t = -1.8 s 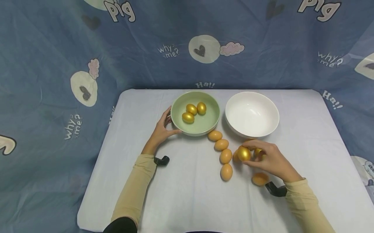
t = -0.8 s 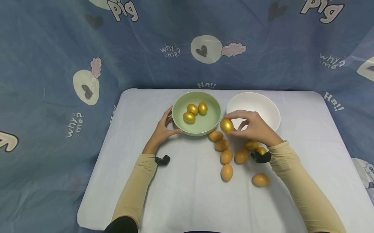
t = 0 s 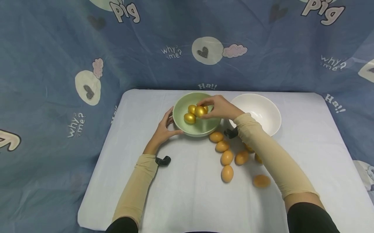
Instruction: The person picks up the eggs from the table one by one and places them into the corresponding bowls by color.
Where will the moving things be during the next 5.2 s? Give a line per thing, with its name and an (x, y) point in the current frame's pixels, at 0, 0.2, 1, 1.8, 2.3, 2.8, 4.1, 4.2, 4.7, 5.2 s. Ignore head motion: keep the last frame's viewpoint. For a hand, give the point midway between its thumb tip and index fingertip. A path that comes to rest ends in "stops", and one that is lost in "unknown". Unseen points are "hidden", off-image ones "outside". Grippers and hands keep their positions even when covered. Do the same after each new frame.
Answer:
golden egg: (200, 111) (194, 113) (181, 116) (185, 118) stops
right hand: (193, 112) (187, 114) (175, 119) (182, 108) (214, 117) (234, 132) (257, 153) stops

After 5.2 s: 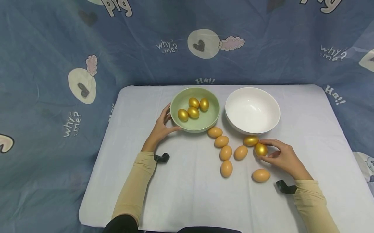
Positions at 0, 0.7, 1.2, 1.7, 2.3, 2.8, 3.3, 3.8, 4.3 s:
golden egg: (261, 150) (257, 148) (250, 143) (240, 129) (224, 110) (210, 98) (193, 100) (183, 103) (183, 107)
right hand: (253, 150) (250, 149) (244, 144) (233, 131) (218, 110) (202, 98) (186, 99) (175, 105) (176, 108)

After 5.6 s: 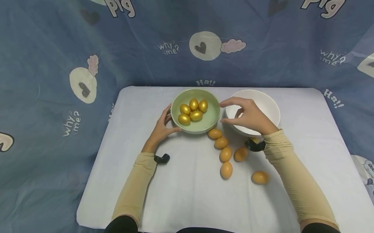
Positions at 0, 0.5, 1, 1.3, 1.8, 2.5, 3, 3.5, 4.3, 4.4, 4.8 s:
golden egg: (253, 142) (253, 142) (253, 142) (253, 142) (254, 144) (254, 144) (255, 145) (255, 145) (249, 138) (247, 137) (240, 127)
right hand: (214, 114) (232, 131) (244, 145) (250, 146) (248, 143) (246, 144) (248, 145) (249, 145) (244, 138) (242, 137) (234, 127)

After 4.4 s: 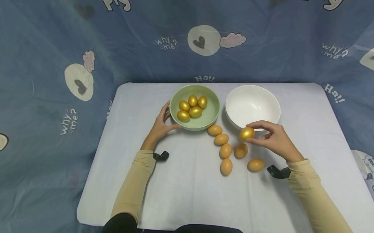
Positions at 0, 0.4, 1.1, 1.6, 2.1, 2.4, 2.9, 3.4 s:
golden egg: (247, 134) (239, 124) (219, 104) (202, 100) (201, 105) (205, 110) stops
right hand: (242, 134) (234, 124) (213, 103) (196, 100) (195, 106) (200, 109) stops

